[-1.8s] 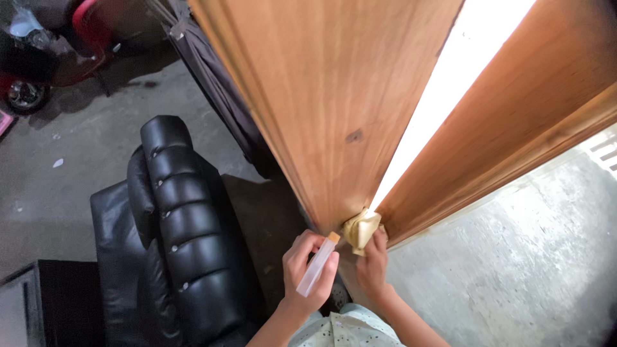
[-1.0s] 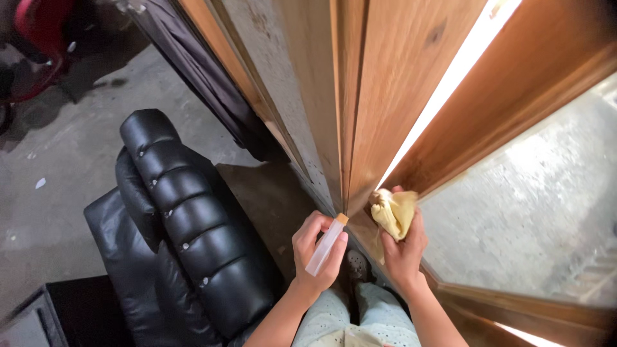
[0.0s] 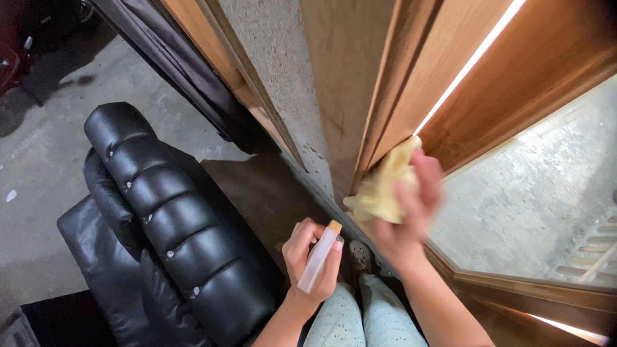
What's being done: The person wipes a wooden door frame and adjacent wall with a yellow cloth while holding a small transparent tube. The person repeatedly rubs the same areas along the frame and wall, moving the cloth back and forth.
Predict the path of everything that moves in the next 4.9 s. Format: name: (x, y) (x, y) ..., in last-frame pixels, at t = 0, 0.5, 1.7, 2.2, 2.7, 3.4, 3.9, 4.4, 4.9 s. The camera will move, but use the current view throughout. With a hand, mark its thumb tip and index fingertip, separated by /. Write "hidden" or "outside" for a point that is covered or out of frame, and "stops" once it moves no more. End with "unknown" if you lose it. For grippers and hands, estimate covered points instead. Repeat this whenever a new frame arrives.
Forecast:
yellow cloth: (386, 188) (359, 211) (372, 198) (383, 211) (353, 210) (356, 211) (389, 191) (362, 207) (370, 199)
small transparent tube with orange cap: (319, 256) (320, 258) (331, 252) (331, 252) (328, 251) (330, 247) (332, 247) (336, 238) (336, 237)
left hand: (337, 241)/(329, 240) (337, 244)/(328, 243) (346, 238)/(338, 239) (346, 239)/(340, 240) (342, 237)/(335, 238) (342, 236)/(336, 236) (345, 236)/(339, 237) (350, 229)/(342, 229) (349, 229)/(344, 226)
right hand: (380, 192)/(396, 187) (370, 226)/(361, 213) (380, 207)/(379, 189) (388, 224)/(394, 205) (358, 227)/(349, 211) (359, 227)/(351, 217) (382, 209)/(392, 193) (367, 221)/(367, 207) (367, 210)/(367, 204)

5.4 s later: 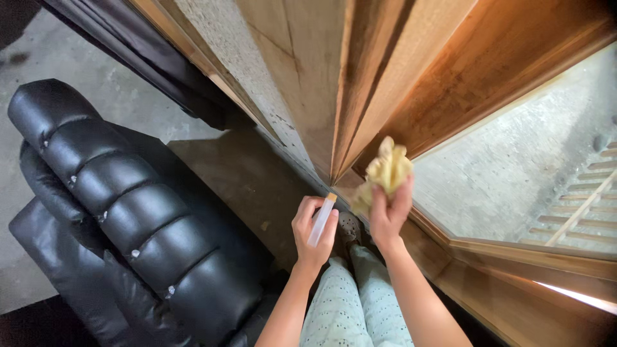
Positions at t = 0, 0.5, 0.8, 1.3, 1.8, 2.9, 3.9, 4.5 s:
yellow cloth: (386, 172) (348, 188) (384, 193) (380, 155) (362, 179) (349, 190) (343, 195) (358, 181)
small transparent tube with orange cap: (322, 220) (331, 215) (340, 209) (335, 217) (326, 220) (312, 228) (314, 233) (322, 230)
left hand: (334, 210)/(328, 207) (343, 205)/(338, 202) (352, 197)/(344, 198) (348, 202)/(341, 207) (338, 212)/(332, 206) (324, 222)/(318, 218) (325, 226)/(318, 223) (333, 225)/(326, 222)
right hand: (378, 187)/(386, 172) (353, 204)/(349, 188) (380, 208)/(381, 192) (373, 172)/(376, 154) (365, 193)/(365, 176) (345, 198)/(348, 189) (343, 205)/(347, 190) (360, 193)/(362, 178)

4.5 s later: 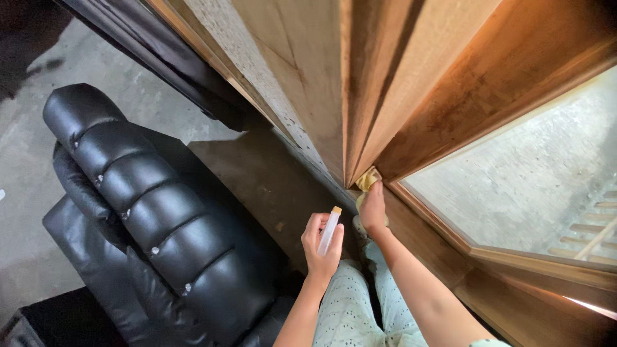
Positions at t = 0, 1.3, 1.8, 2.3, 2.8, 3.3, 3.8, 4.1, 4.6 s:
yellow cloth: (367, 181) (381, 175) (399, 165) (396, 185) (357, 200) (355, 198) (367, 229) (318, 211) (353, 252)
small transparent tube with orange cap: (329, 230) (355, 271) (351, 278) (331, 281) (304, 294) (279, 319) (263, 335) (250, 343) (238, 332)
left hand: (340, 225)/(333, 222) (372, 252)/(358, 248) (370, 256)/(356, 249) (352, 262)/(336, 256) (322, 268)/(309, 268) (297, 289)/(279, 292) (280, 303)/(264, 306) (268, 310)/(247, 314) (258, 303)/(242, 306)
right hand: (369, 193)/(371, 178) (380, 199)/(376, 175) (400, 194)/(399, 165) (390, 213)/(404, 180) (359, 221)/(360, 195) (344, 204)/(364, 182) (346, 242)/(431, 261) (318, 212)/(312, 216) (350, 249)/(365, 250)

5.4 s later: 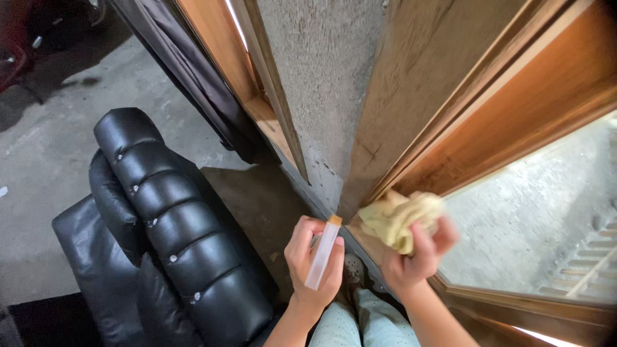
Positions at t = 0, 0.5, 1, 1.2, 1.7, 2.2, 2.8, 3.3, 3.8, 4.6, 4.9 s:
yellow cloth: (400, 220) (357, 221) (431, 190) (419, 183) (382, 186) outside (323, 96) (320, 136) (332, 121) (321, 135) (319, 174)
small transparent tube with orange cap: (323, 253) (321, 265) (293, 246) (235, 185) outside (74, 3) (141, 68) (173, 95) (184, 112) (197, 127) (204, 130)
left hand: (336, 237)/(326, 237) (338, 252)/(329, 246) (327, 236)/(320, 226) (281, 172)/(275, 153) outside (96, 3)/outside (168, 69)/(193, 53) (201, 100)/(213, 80) (209, 117)/(222, 101) (224, 130)/(228, 117) (231, 131)/(230, 119)
right hand: (398, 228)/(409, 218) (364, 242)/(353, 222) (424, 200)/(467, 182) (408, 196)/(453, 172) (369, 179)/(410, 183) outside (330, 136)/(330, 75) (314, 163)/(300, 117) (317, 125)/(308, 109) (314, 150)/(297, 117) (299, 187)/(294, 159)

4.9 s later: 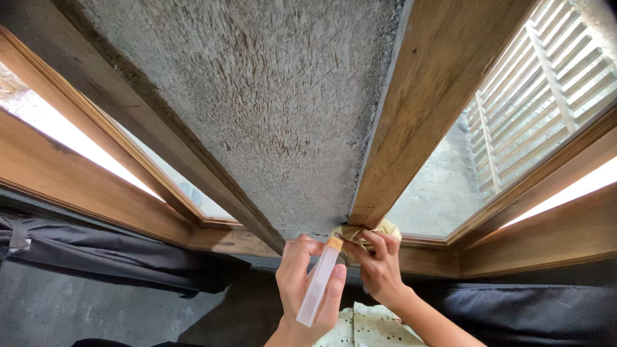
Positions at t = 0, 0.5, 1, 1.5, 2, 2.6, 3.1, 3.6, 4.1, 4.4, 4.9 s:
yellow cloth: (366, 234) (366, 219) (377, 240) (366, 240) (413, 241) (358, 241) (363, 232) (371, 247) (361, 245) (383, 258) (363, 238)
small transparent tube with orange cap: (319, 281) (315, 277) (318, 273) (334, 265) (332, 275) (327, 283) (329, 282) (336, 281) (337, 275) (340, 270) (334, 277)
left hand: (339, 265)/(325, 257) (334, 261)/(322, 250) (337, 258)/(325, 249) (349, 254)/(340, 245) (347, 264)/(340, 257) (341, 272)/(335, 267) (340, 271)/(334, 267) (347, 273)/(340, 267) (348, 266)/(344, 267) (350, 262)/(344, 265) (344, 270)/(338, 272)
right hand: (360, 255)/(343, 241) (358, 232)/(343, 227) (371, 254)/(367, 246) (365, 258)/(353, 245) (412, 244)/(419, 235) (362, 256)/(348, 242) (363, 234)/(357, 234) (374, 258)/(366, 247) (365, 254)/(349, 245) (391, 267)/(381, 254) (364, 243)/(355, 240)

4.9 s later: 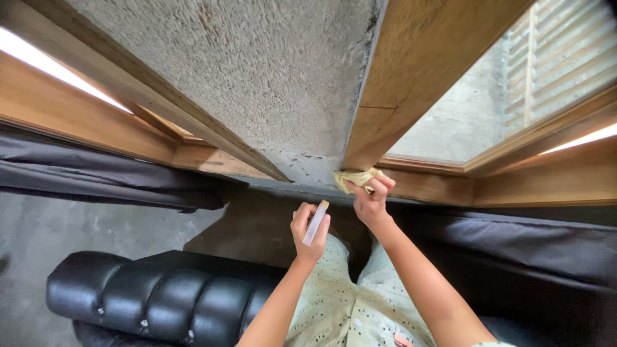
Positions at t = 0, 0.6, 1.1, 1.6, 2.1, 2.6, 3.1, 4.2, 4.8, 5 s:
yellow cloth: (356, 179) (350, 192) (357, 195) (359, 194) (360, 188) (364, 197) (382, 191) hidden hidden hidden
small transparent tube with orange cap: (315, 223) (312, 223) (321, 219) (320, 220) (324, 211) (330, 214) (336, 213) (31, 229) (106, 252) (121, 253)
left hand: (328, 215)/(320, 217) (325, 216)/(318, 217) (332, 213)/(327, 213) (331, 212)/(325, 214) (335, 205)/(329, 204) (343, 207)/(337, 208) (358, 201)/(351, 192) (118, 206)/(95, 90) (165, 218)/(143, 163) (169, 230)/(160, 167)
right hand: (357, 186)/(345, 181) (356, 205)/(344, 195) (361, 209)/(347, 198) (355, 206)/(344, 195) (360, 205)/(349, 194) (364, 206)/(358, 198) (394, 210)/(381, 182) outside unknown

